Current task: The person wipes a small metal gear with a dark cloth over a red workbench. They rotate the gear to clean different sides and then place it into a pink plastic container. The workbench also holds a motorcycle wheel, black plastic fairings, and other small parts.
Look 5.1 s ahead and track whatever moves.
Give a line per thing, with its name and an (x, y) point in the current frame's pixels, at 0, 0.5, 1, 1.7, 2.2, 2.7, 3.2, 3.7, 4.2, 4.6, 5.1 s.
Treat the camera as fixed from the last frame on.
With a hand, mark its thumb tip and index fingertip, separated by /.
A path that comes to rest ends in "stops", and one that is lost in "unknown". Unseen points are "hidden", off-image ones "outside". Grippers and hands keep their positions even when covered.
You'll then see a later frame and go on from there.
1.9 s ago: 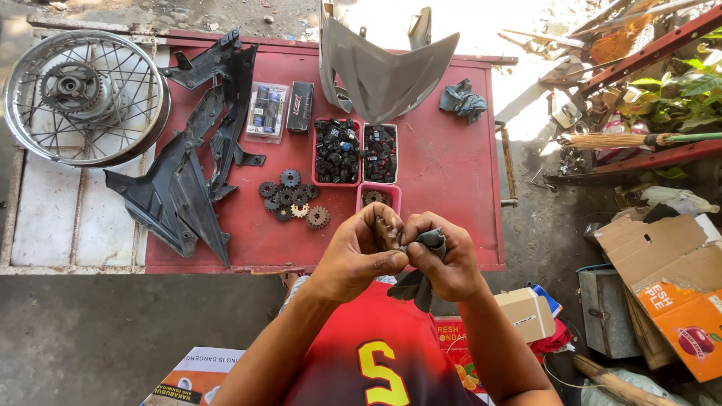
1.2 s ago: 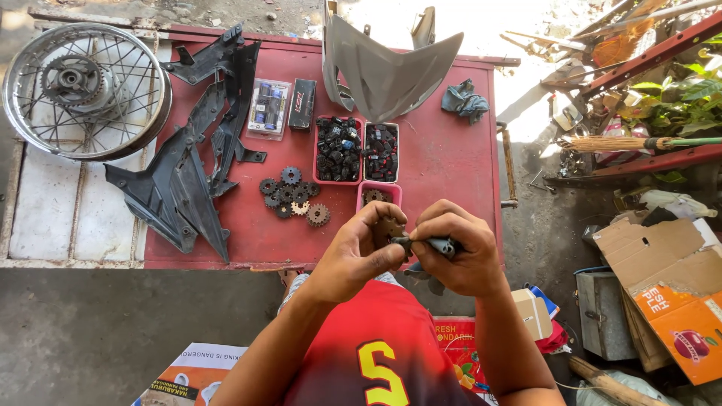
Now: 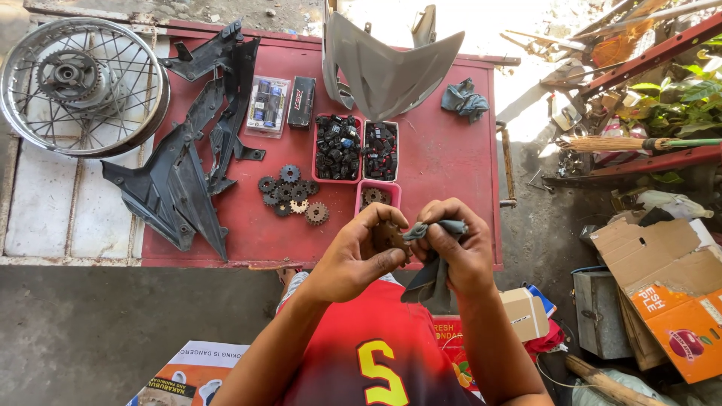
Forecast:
small rusty metal gear: (388, 238) (384, 227) (387, 234) (421, 266) (356, 218) (335, 203) (399, 198) (403, 188) (404, 183) (422, 192) (413, 195)
dark grey cloth: (432, 257) (422, 251) (430, 270) (464, 292) (397, 251) (393, 234) (447, 215) (446, 210) (422, 217) (438, 223) (438, 229)
left hand: (412, 255)/(411, 224) (398, 236)/(394, 207) (397, 240)/(396, 219) (433, 284)/(427, 256) (376, 246)/(373, 211) (355, 221)/(345, 193) (410, 204)/(408, 171) (414, 196)/(410, 170) (405, 196)/(405, 180) (429, 203)/(421, 188) (424, 206)/(414, 196)
right hand: (432, 226)/(428, 223) (403, 243)/(409, 238) (406, 257)/(407, 247) (440, 283)/(436, 275) (373, 227)/(370, 235) (392, 191)/(377, 205) (431, 196)/(426, 190) (425, 191)/(424, 182) (393, 216)/(415, 191) (412, 225)/(437, 203) (413, 227)/(434, 219)

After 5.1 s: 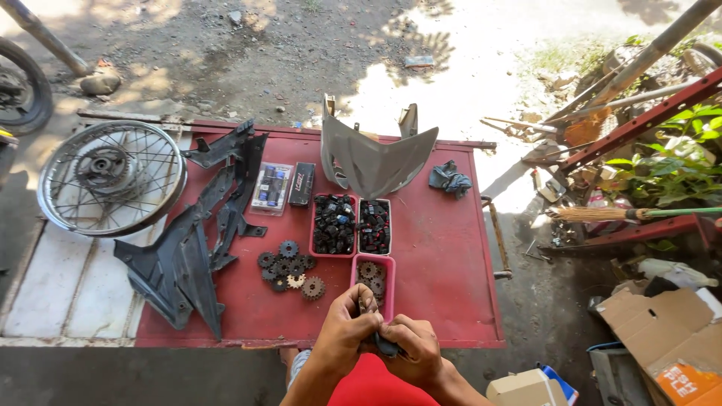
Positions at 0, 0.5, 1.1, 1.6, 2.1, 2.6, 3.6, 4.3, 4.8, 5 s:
small rusty metal gear: (367, 307) (340, 306) (362, 328) (358, 322) (346, 317) (363, 339) (343, 334) (377, 326) (406, 327) (403, 328)
dark grey cloth: (387, 344) (404, 333) (398, 337) (401, 342) (386, 337) (408, 356) (397, 350) (416, 347) (450, 360) (443, 360)
left hand: (378, 318)/(367, 309) (344, 310)/(351, 283) (366, 341)/(369, 306) (373, 337)/(366, 303) (358, 324)/(357, 301) (375, 361)/(377, 331) (349, 342)/(349, 313) (391, 342)/(387, 308) (414, 341)/(410, 307) (410, 339)/(412, 316)
right hand: (365, 342)/(381, 335) (396, 317)/(390, 316) (380, 325)/(374, 312) (381, 334)/(381, 326) (362, 334)/(360, 315) (381, 359)/(386, 353) (381, 327)/(375, 321) (397, 338)/(399, 329) (428, 347)/(431, 338) (424, 344)/(419, 329)

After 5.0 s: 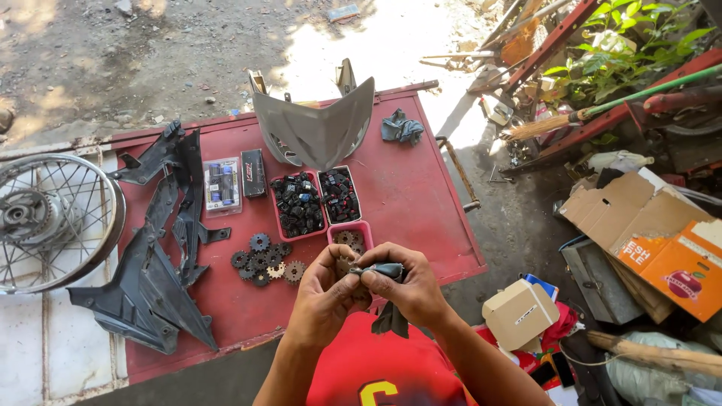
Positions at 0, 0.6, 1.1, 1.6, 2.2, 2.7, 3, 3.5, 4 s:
small rusty metal gear: (346, 271) (314, 276) (319, 288) (300, 274) (292, 255) (321, 253) (318, 250) (292, 238) (298, 241)
dark grey cloth: (387, 289) (352, 294) (369, 281) (334, 283) (335, 264) (356, 259) (355, 257) (334, 245) (336, 255)
left hand: (354, 278)/(354, 258) (326, 293)/(320, 269) (326, 289)/(320, 266) (305, 282)/(300, 252) (301, 266)/(302, 239) (327, 260)/(330, 241) (323, 256)/(324, 239) (298, 237)/(299, 216) (307, 247)/(311, 223)
right hand: (366, 279)/(361, 267) (335, 283)/(333, 282) (354, 259)/(351, 260) (317, 284)/(311, 276) (311, 264)/(313, 257) (334, 259)/(340, 259) (338, 254)/(341, 253) (327, 223)/(325, 218) (317, 240)/(319, 234)

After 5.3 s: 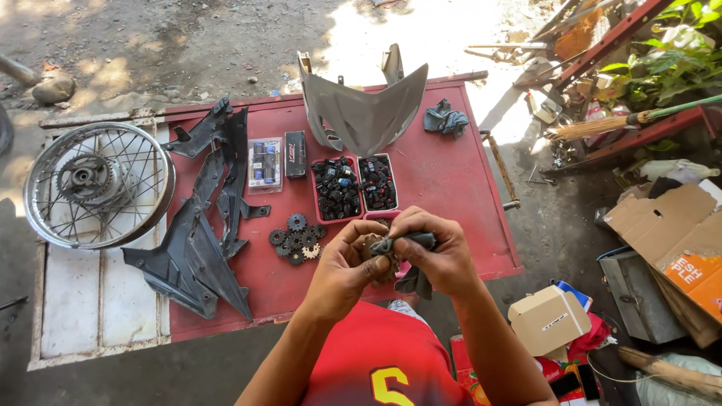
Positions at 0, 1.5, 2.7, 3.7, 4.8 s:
small rusty metal gear: (375, 251) (372, 245) (357, 237) (375, 261) (361, 229)
dark grey cloth: (413, 256) (408, 265) (394, 251) (411, 267) (407, 247)
left hand: (389, 261)/(384, 229) (377, 255)/(380, 236) (373, 245)/(366, 217) (387, 267)/(376, 256) (380, 237)/(373, 213)
right hand: (393, 241)/(389, 235) (391, 255)/(391, 254) (382, 242)/(379, 231) (392, 271)/(396, 262) (387, 233)/(385, 226)

